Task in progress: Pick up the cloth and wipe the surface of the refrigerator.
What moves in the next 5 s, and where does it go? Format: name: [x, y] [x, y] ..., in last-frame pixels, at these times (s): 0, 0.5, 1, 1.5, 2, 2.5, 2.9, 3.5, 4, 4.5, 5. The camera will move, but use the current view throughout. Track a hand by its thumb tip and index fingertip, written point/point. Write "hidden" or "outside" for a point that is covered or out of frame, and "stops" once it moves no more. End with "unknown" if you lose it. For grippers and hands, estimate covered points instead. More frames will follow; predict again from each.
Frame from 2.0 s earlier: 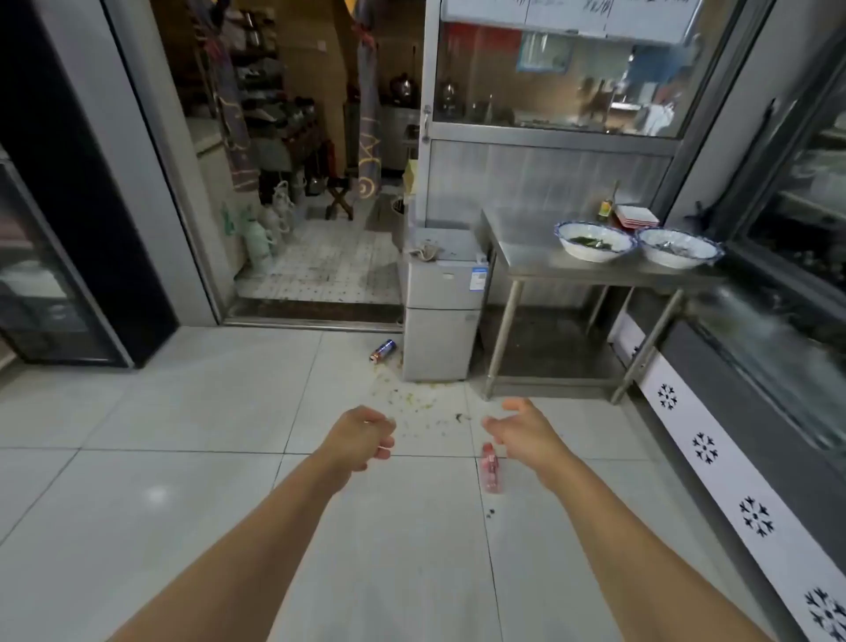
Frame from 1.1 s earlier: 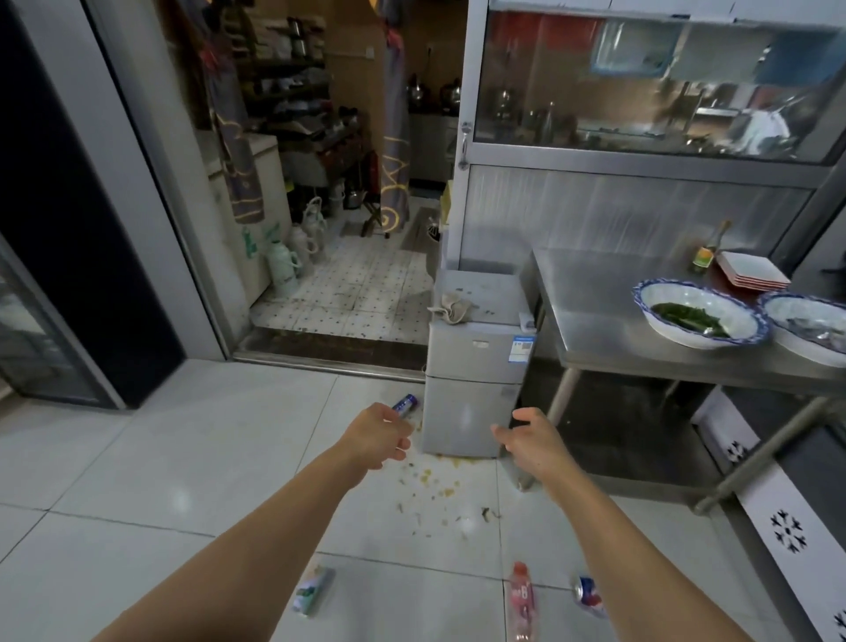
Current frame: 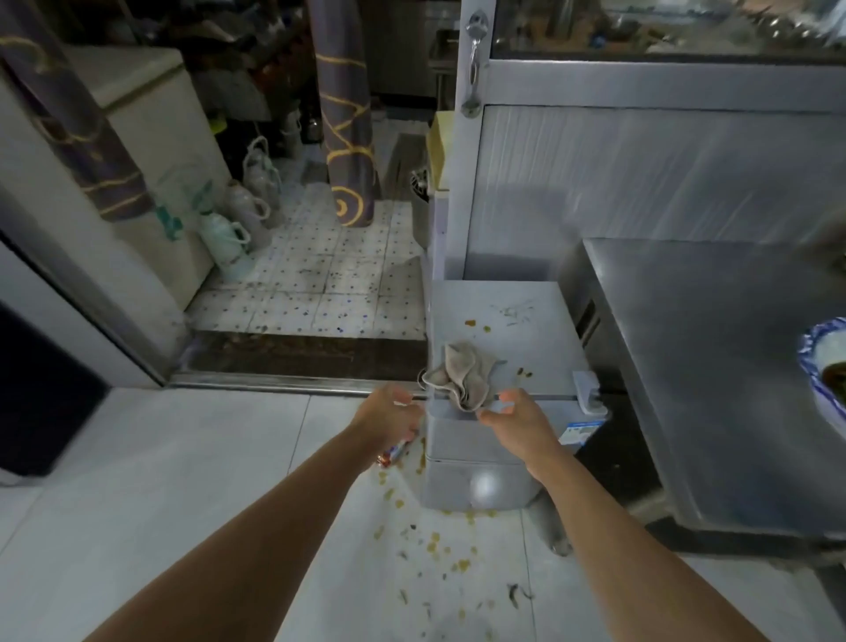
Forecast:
gray cleaning cloth: [463, 375] [454, 369] [459, 374] [488, 302] [481, 299] [472, 294] [490, 305] [485, 305] [486, 332] [467, 312] [452, 307]
left hand: [420, 409]/[416, 404] [419, 355]/[417, 352] [428, 343]/[431, 335] [461, 293]/[469, 297] [474, 275]/[480, 279] [470, 254]/[478, 251] [426, 242]/[466, 262] [461, 294]/[469, 274] [466, 290]/[458, 298] [454, 270]/[470, 285] [426, 297]/[424, 284]
right hand: [476, 408]/[495, 396] [441, 397]/[483, 351] [481, 371]/[482, 366] [513, 295]/[505, 285] [516, 306]/[512, 288] [489, 317]/[495, 300] [516, 275]/[503, 269] [508, 288]/[504, 263] [511, 280]/[518, 288] [478, 294]/[470, 277] [441, 315]/[441, 289]

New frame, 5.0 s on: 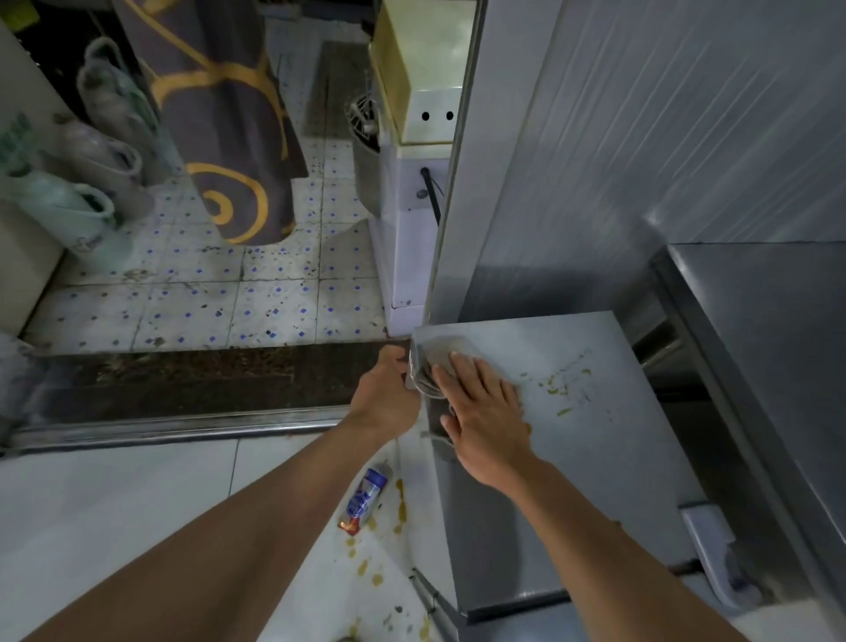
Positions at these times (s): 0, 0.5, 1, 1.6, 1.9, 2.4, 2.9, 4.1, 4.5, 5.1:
gray cleaning cloth: [456, 381] [453, 356] [586, 340] [633, 381] [524, 384] [587, 380] [518, 382] [457, 445] [482, 419] [579, 441]
left hand: [415, 386]/[406, 352] [428, 387]/[407, 360] [434, 388]/[428, 340] [428, 410]/[416, 358] [425, 414]/[422, 365] [429, 415]/[425, 371] [437, 447]/[427, 398] [434, 490]/[430, 484] [436, 501]/[440, 481] [502, 496]/[495, 438]
right hand: [442, 411]/[438, 360] [435, 386]/[424, 350] [567, 357]/[567, 313] [610, 399]/[620, 349] [505, 406]/[503, 359] [560, 398]/[569, 347] [511, 404]/[497, 358] [472, 468]/[434, 443] [495, 435]/[455, 408] [589, 469]/[559, 431]

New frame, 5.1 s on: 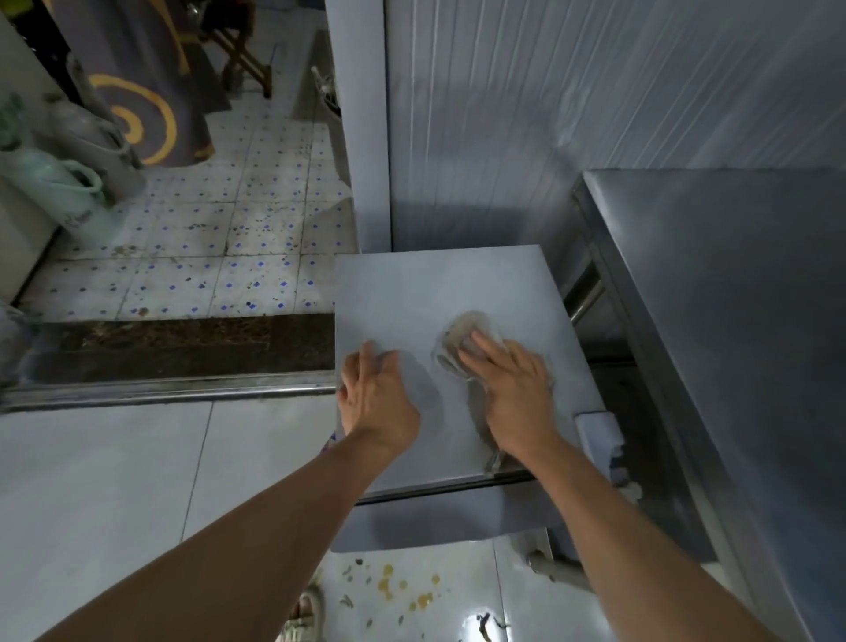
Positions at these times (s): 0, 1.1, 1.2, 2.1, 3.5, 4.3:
gray cleaning cloth: [481, 355] [575, 367] [578, 372] [468, 395] [404, 435] [559, 448]
left hand: [396, 400]/[397, 350] [440, 384]/[454, 335] [437, 392]/[453, 341] [338, 460]/[346, 400] [331, 511]/[332, 445] [340, 522]/[340, 442]
right hand: [490, 382]/[462, 345] [568, 396]/[563, 345] [576, 394]/[566, 348] [463, 426]/[450, 373] [410, 478]/[388, 423] [545, 494]/[551, 426]

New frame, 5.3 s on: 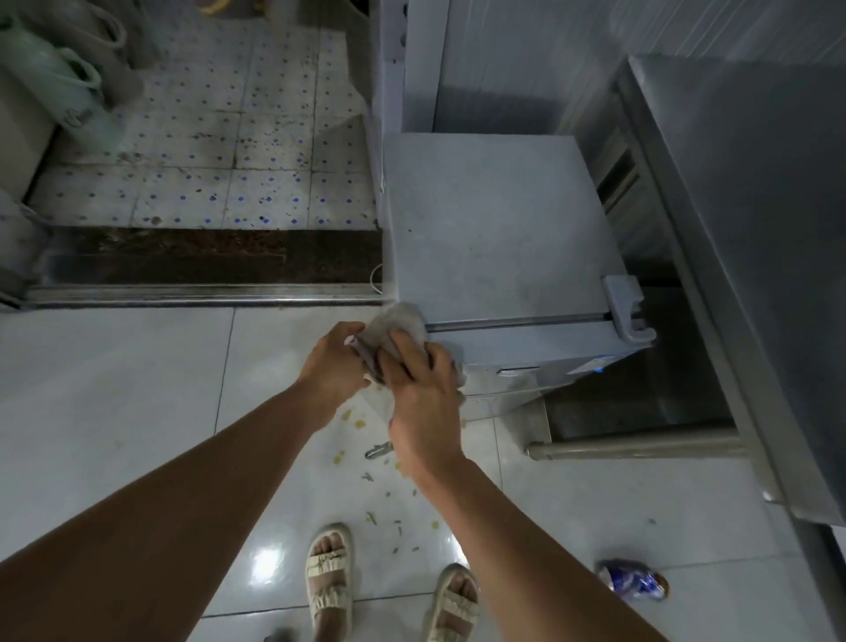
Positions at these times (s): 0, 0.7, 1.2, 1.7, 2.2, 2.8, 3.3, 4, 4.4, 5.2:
gray cleaning cloth: [400, 345] [573, 333] [619, 294] [637, 331] [637, 333] [634, 335] [628, 346] [636, 353] [517, 369] [420, 370]
left hand: [369, 354]/[371, 327] [487, 340]/[500, 297] [524, 331]/[542, 286] [524, 330]/[537, 284] [499, 354]/[507, 314] [492, 366]/[502, 318] [498, 358]/[500, 327] [472, 363]/[479, 337] [419, 371]/[422, 349] [379, 380]/[372, 355]
right hand: [399, 391]/[382, 348] [563, 381]/[568, 336] [576, 319]/[605, 269] [602, 360]/[636, 313] [602, 358]/[639, 320] [588, 355]/[637, 315] [597, 359]/[631, 329] [598, 357]/[653, 346] [496, 380]/[505, 369] [430, 383]/[414, 366]

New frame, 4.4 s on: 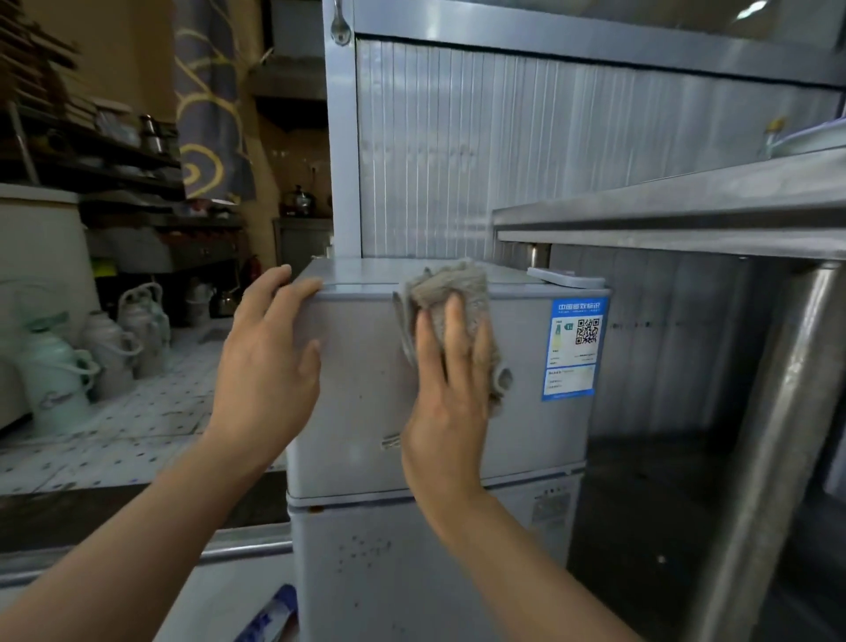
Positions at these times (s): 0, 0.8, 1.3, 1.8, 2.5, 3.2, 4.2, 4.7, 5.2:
gray cleaning cloth: [449, 322] [311, 322] [306, 454] [314, 432] [389, 482] [469, 481] [576, 410] [602, 332] [564, 481]
left hand: [313, 342]/[310, 277] [258, 395]/[247, 323] [258, 485]/[252, 427] [221, 431]/[233, 414] [311, 435]/[285, 367] [379, 489]/[397, 409] [439, 493]/[471, 433] [458, 519]/[488, 461] [451, 562]/[484, 496]
right hand: [437, 379]/[428, 305] [330, 361]/[300, 309] [329, 497]/[282, 475] [337, 466]/[283, 441] [408, 506]/[369, 489] [487, 511]/[461, 481] [572, 442]/[573, 407] [577, 367]/[605, 309] [552, 498]/[566, 459]

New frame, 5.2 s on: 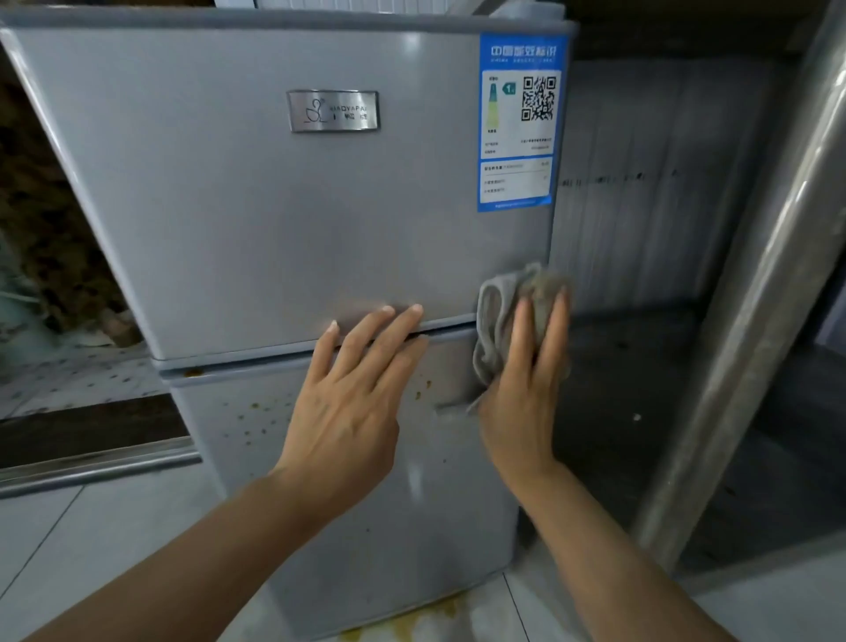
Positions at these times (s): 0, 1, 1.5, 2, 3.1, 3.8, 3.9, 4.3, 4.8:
gray cleaning cloth: [518, 324] [352, 431] [293, 428] [240, 424] [251, 410] [342, 405] [375, 454] [447, 369] [497, 400]
left hand: [376, 419]/[415, 344] [229, 464]/[240, 368] [187, 472]/[173, 374] [177, 474]/[109, 389] [190, 521]/[173, 430] [248, 531]/[218, 440] [273, 535]/[256, 441] [340, 520]/[356, 428] [385, 503]/[413, 424]
right hand: [505, 347]/[520, 296] [375, 451]/[325, 430] [306, 454]/[255, 442] [265, 450]/[205, 435] [262, 419]/[231, 408] [352, 423]/[330, 395] [388, 476]/[360, 470] [456, 360]/[461, 333] [512, 401]/[509, 403]

